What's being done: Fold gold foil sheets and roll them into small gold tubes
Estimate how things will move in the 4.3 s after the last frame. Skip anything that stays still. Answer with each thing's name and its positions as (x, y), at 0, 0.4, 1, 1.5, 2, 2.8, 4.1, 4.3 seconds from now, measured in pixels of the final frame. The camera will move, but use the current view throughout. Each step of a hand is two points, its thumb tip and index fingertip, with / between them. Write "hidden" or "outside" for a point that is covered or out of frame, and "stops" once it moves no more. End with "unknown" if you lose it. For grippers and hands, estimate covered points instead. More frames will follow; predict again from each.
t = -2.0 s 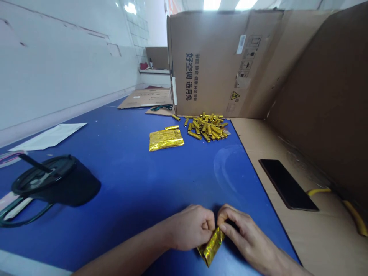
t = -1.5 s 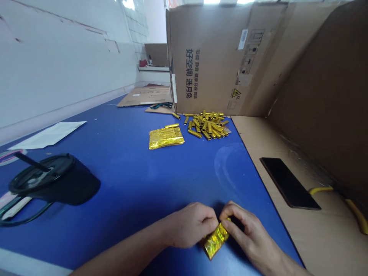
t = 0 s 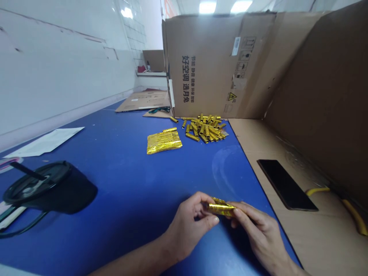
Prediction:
small gold foil sheet: (221, 208) (222, 215) (219, 217) (220, 214) (221, 218) (223, 217) (212, 214) (212, 216)
left hand: (216, 218)/(215, 208) (214, 212)/(213, 224) (214, 201)/(211, 215) (210, 207)/(211, 218) (210, 217)/(213, 230) (214, 217)/(219, 228) (206, 210)/(208, 213) (208, 216)/(206, 217)
right hand: (234, 211)/(224, 205) (233, 216)/(223, 210) (233, 217)/(222, 212) (234, 217)/(223, 208) (232, 213)/(224, 212) (230, 214)/(224, 220) (221, 215)/(212, 214) (222, 217)/(212, 216)

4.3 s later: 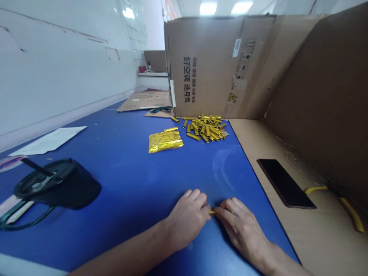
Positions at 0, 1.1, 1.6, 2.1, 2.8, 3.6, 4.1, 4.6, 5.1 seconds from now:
small gold foil sheet: (212, 212) (210, 212) (211, 213) (215, 213) (213, 217) (209, 217) (209, 210) (203, 214) (195, 203)
left hand: (209, 212)/(207, 213) (208, 231)/(208, 209) (215, 253)/(209, 209) outside/(216, 211) outside/(217, 212) outside/(207, 227) (199, 262)/(207, 233) (196, 264)/(201, 220) (229, 269)/(215, 205)
right hand: (222, 213)/(213, 212) (218, 235)/(212, 221) (221, 254)/(213, 221) (224, 266)/(217, 229) (222, 266)/(215, 223) (226, 242)/(215, 213) (206, 271)/(195, 222) (217, 245)/(208, 210) (215, 254)/(209, 214)

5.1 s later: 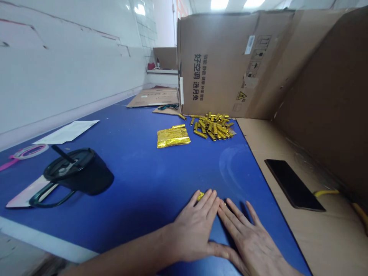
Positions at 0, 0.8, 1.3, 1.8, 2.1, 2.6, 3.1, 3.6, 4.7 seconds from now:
small gold foil sheet: (202, 197) (209, 205) (210, 205) (200, 195) (211, 200) (210, 200) (210, 200) (210, 202) (206, 203)
left hand: (236, 259)/(222, 200) (214, 271)/(212, 215) (211, 263)/(210, 211) (227, 259)/(217, 198) (214, 249)/(212, 199) (209, 247)/(209, 199) unknown
right hand: (221, 245)/(216, 208) (214, 238)/(209, 200) (219, 226)/(212, 196) (218, 238)/(214, 201) (219, 235)/(214, 200) (214, 232)/(209, 198) (221, 236)/(214, 203) (223, 235)/(215, 203) (216, 228)/(211, 195)

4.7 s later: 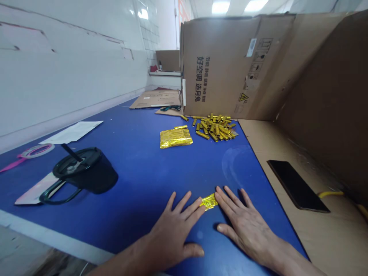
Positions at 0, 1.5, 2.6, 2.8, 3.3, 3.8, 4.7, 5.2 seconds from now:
small gold foil sheet: (209, 202) (212, 199) (210, 199) (212, 199) (210, 197) (211, 194) stops
left hand: (205, 255)/(207, 208) (210, 245)/(210, 198) unknown
right hand: (218, 228)/(213, 195) (225, 240)/(219, 203) (226, 239)/(217, 204) (227, 237)/(219, 204) (225, 197)/(219, 195) (226, 196)/(224, 199) (221, 197)/(223, 203) (221, 195)/(223, 201)

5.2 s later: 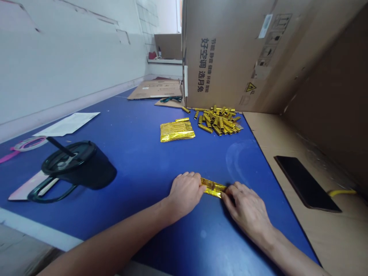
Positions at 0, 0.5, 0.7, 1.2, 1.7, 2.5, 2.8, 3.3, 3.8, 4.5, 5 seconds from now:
small gold foil sheet: (213, 189) (212, 187) (213, 187) (213, 187) (216, 191) (213, 194) (214, 195) (224, 199) (225, 206) (225, 203) (221, 206)
left hand: (203, 185)/(199, 187) (204, 187)/(199, 186) (202, 185)/(198, 184) (214, 218)/(213, 194) (212, 215)/(212, 191) (210, 198)/(214, 188) (211, 198)/(206, 188) (217, 192)/(221, 192) (215, 194)/(221, 196) (215, 192)/(216, 197) (214, 196)/(213, 196)
right hand: (226, 192)/(228, 199) (218, 210)/(209, 201) (215, 213)/(208, 203) (213, 222)/(210, 203) (209, 240)/(209, 213) outside/(195, 231) (229, 207)/(223, 206) (230, 195)/(226, 194) (227, 197)/(227, 204) (229, 192)/(231, 205) (228, 197)/(228, 200)

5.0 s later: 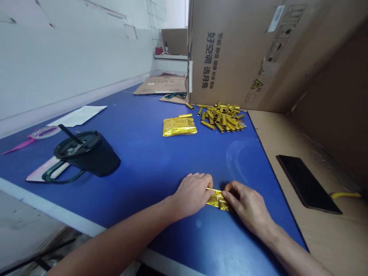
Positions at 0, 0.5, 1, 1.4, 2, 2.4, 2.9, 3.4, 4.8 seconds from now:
left hand: (211, 190)/(210, 190) (211, 193)/(213, 198) (218, 210)/(220, 207) (216, 217)/(224, 208) (215, 212)/(221, 209) (214, 203)/(211, 205) (215, 203)/(212, 203) (211, 192)/(211, 194) (210, 188)/(213, 189)
right hand: (226, 191)/(225, 195) (225, 192)/(224, 197) (231, 201)/(225, 205) (230, 212)/(225, 218) (232, 210)/(224, 210) (229, 205)/(223, 208) (230, 203)/(224, 207) (229, 194)/(227, 200) (227, 194)/(227, 195)

